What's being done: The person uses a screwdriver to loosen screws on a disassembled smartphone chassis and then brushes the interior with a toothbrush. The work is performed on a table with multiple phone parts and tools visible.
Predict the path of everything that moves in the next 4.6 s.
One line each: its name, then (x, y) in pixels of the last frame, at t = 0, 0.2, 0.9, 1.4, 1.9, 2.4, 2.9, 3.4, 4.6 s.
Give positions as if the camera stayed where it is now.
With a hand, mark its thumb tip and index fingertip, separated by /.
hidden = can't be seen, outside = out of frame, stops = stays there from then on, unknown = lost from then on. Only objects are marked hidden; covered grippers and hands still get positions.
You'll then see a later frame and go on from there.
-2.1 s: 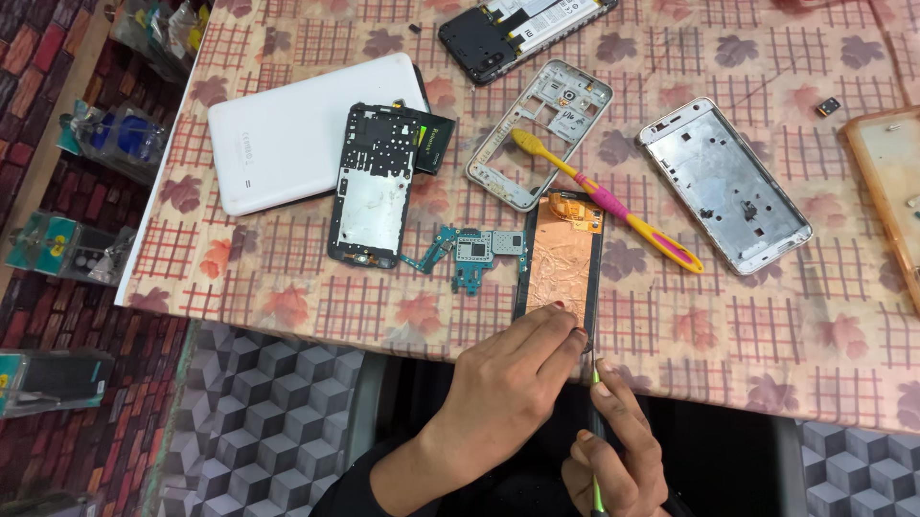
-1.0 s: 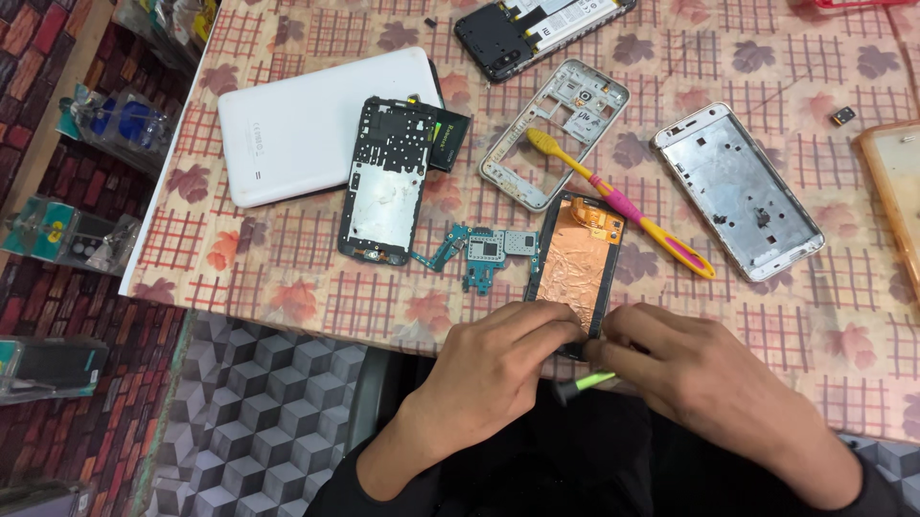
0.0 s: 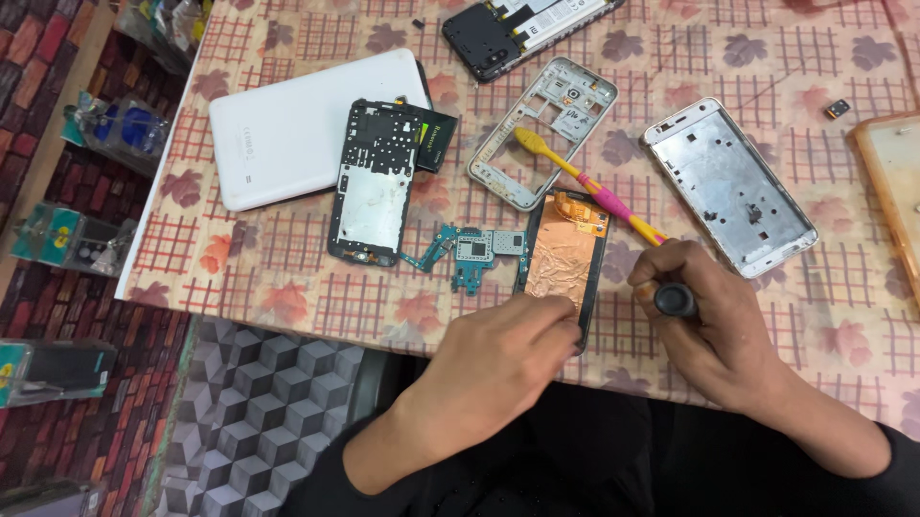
green and black screwdriver: (671, 299) (668, 299) (658, 308) (612, 408) stops
left hand: (554, 357)/(570, 332) (551, 368)/(563, 350) (569, 362)/(574, 326) (571, 349)/(566, 329) (563, 359)/(580, 345) (597, 321)/(603, 298) (574, 357)/(560, 355) (583, 329)/(587, 311) (575, 335)/(578, 325)
right hand: (649, 296)/(654, 287) (661, 305)/(649, 283) (658, 317)/(641, 286) (621, 384)/(600, 362) (631, 395)/(607, 360) (631, 391)/(606, 355) (630, 388)/(619, 362) (634, 386)/(613, 355) (626, 391)/(601, 353)

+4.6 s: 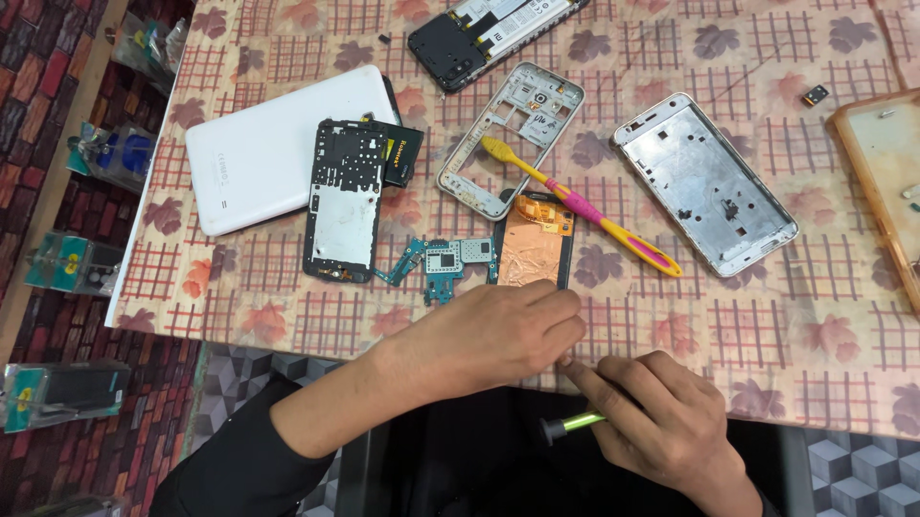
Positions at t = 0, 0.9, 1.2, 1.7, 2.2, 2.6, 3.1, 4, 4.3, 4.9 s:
green and black screwdriver: (594, 418) (707, 460) (599, 437) (601, 436) (596, 439) (599, 436) (596, 439) stops
left hand: (547, 347)/(549, 336) (561, 331)/(564, 310) (546, 343)/(553, 319) (544, 347)/(550, 326) stops
right hand: (607, 399)/(577, 363) (701, 483)/(682, 400) (557, 426)/(586, 393) (565, 420)/(589, 394) (562, 430)/(586, 401) (563, 414)/(590, 395) (562, 414)/(588, 395) stops

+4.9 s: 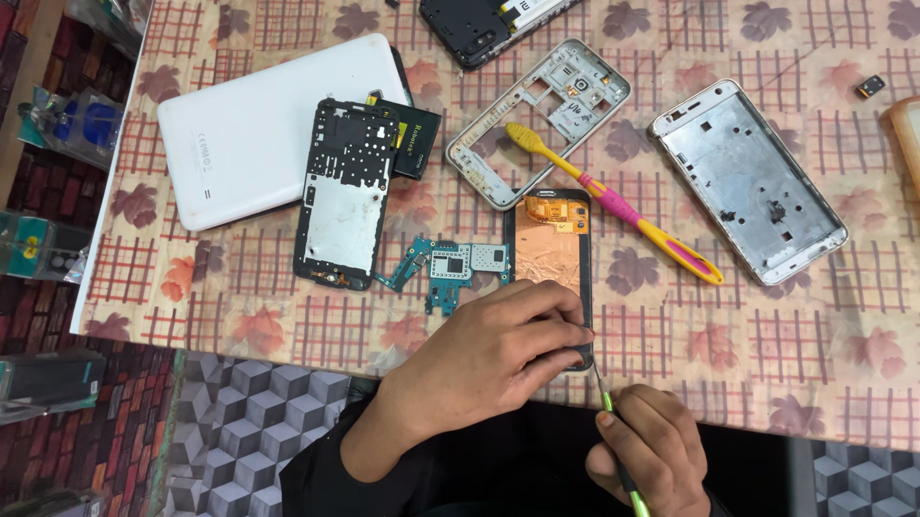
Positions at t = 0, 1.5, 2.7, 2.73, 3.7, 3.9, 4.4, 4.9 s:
green and black screwdriver: (621, 462) (623, 460) (623, 461) (622, 461) (671, 480) (669, 478) (658, 466) (645, 457)
left hand: (577, 366)/(579, 345) (576, 366)/(579, 345) (575, 367)/(580, 347) (575, 367)/(579, 347) (585, 380)/(570, 376) (591, 361)/(599, 342) (587, 347)/(600, 325) (579, 364)/(566, 343)
right hand: (582, 438)/(611, 415) (582, 437)/(610, 411) (580, 434)/(609, 410) (581, 432)/(609, 410) (655, 493)/(662, 446) (648, 487)/(656, 444) (619, 458)/(637, 422) (599, 439)/(626, 410)

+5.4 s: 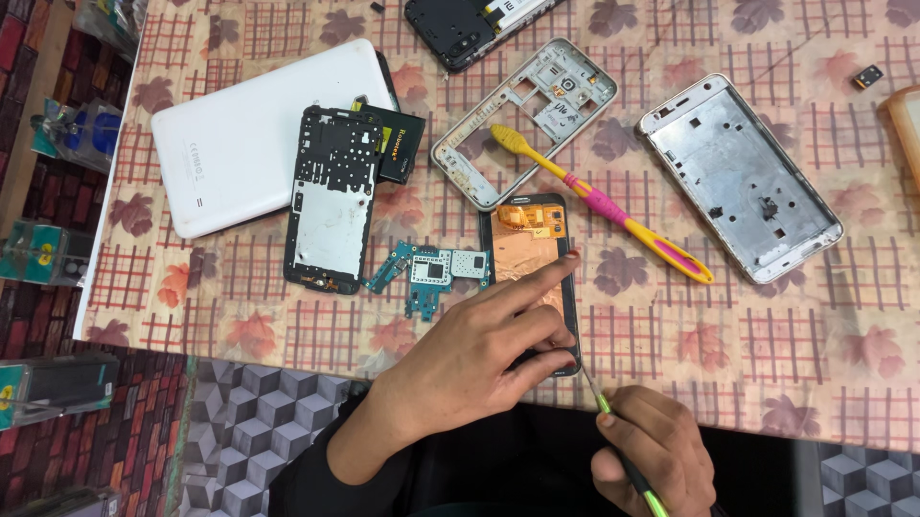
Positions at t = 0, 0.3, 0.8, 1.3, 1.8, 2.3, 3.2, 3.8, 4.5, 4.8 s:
green and black screwdriver: (630, 464) (628, 463) (622, 463) (632, 467) (631, 461) (630, 460) (629, 451) (623, 454) (637, 461) (697, 448)
left hand: (568, 369)/(546, 346) (570, 370)/(544, 345) (568, 377)/(542, 346) (568, 377)/(545, 349) (569, 377)/(543, 349) (566, 376)/(543, 350) (562, 374)/(541, 349) (562, 372)/(544, 353) (535, 379)/(549, 355) (535, 378)/(546, 357)
right hand: (586, 450)/(613, 417) (587, 444)/(612, 412) (587, 423)/(612, 410) (592, 448)/(619, 422) (588, 432)/(614, 414) (586, 421)/(608, 403) (581, 421)/(613, 396) (583, 426)/(611, 407) (598, 433)/(616, 416) (646, 428)/(652, 401)

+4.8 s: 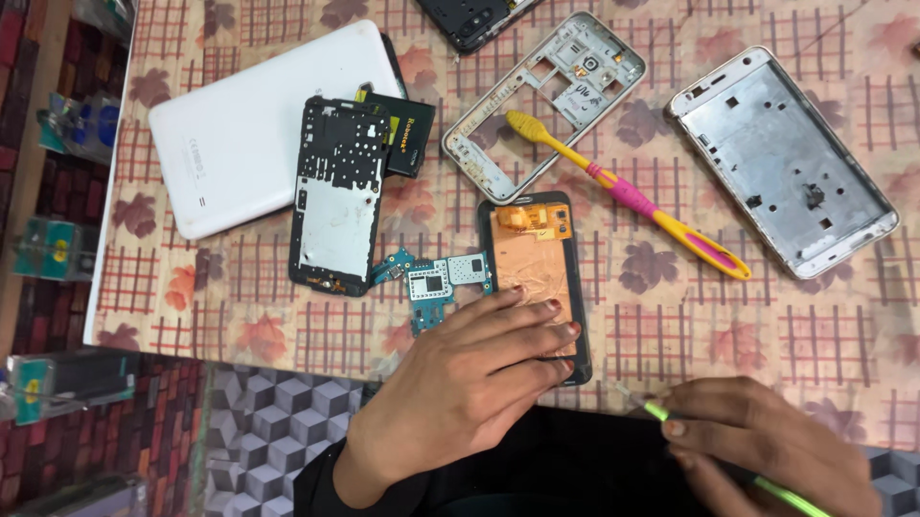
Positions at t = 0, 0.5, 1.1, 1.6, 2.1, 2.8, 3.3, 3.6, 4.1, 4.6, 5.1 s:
green and black screwdriver: (726, 465) (705, 413) (656, 433) (654, 437) (660, 429) (684, 388) (661, 413) (659, 412) (669, 401) (683, 375) (670, 390)
copper-backed phone display panel: (533, 289) (534, 309) (536, 297) stops
left hand: (553, 389)/(566, 367) (538, 419)/(526, 395) (536, 411)/(540, 372) stops
right hand: (669, 440)/(678, 413) (667, 445)/(646, 383) (665, 461)/(622, 414) (653, 466)/(609, 415) (659, 462)/(618, 410) (693, 418)/(628, 365) (677, 439)/(608, 391) (676, 442)/(610, 394) (696, 431)/(618, 380) (690, 413)/(632, 349) (695, 426)/(621, 369)

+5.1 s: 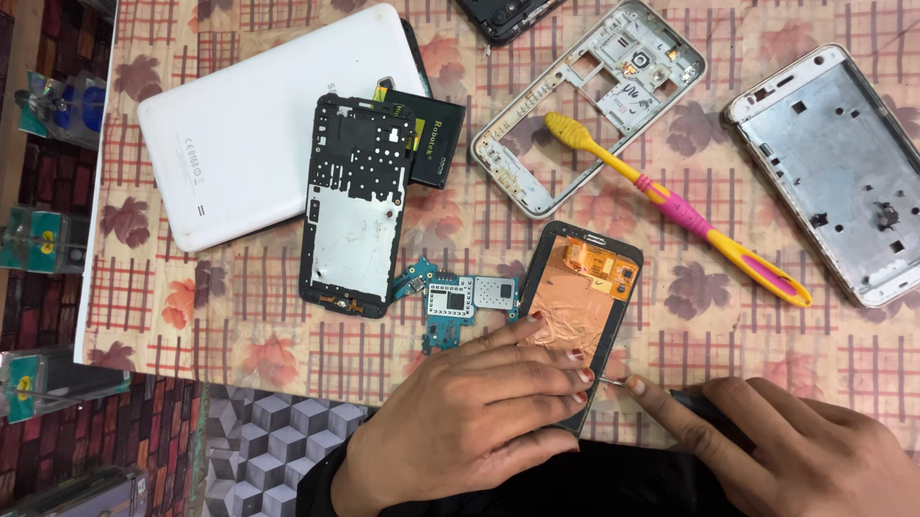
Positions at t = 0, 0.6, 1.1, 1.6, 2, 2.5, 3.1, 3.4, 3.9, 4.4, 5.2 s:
green and black screwdriver: (707, 412) (706, 394) (706, 399) (717, 412) (704, 413) (706, 403) (760, 348) (716, 364) (723, 438) (724, 447) (700, 466)
copper-backed phone display panel: (574, 326) (568, 330) (571, 328) (572, 329) (570, 327) (571, 327) (555, 352) (539, 361) (524, 359) stops
left hand: (570, 456)/(570, 415) (568, 456)/(563, 422) (568, 454)/(563, 422) (573, 457)/(574, 415) (571, 452)/(571, 414) (569, 448)/(570, 413) (572, 483)/(549, 440) (507, 448)/(511, 431) (601, 389)/(604, 349) (602, 385)/(609, 350) (608, 378)/(612, 344)
right hand: (734, 449)/(655, 390) (724, 448)/(655, 373) (719, 436)/(651, 373) (734, 433)/(662, 381) (731, 440)/(656, 391) (732, 438)/(654, 384) (740, 366)/(721, 308) (710, 385)/(679, 335) (736, 448)/(693, 414) (751, 455)/(690, 418) (707, 470)/(666, 421)

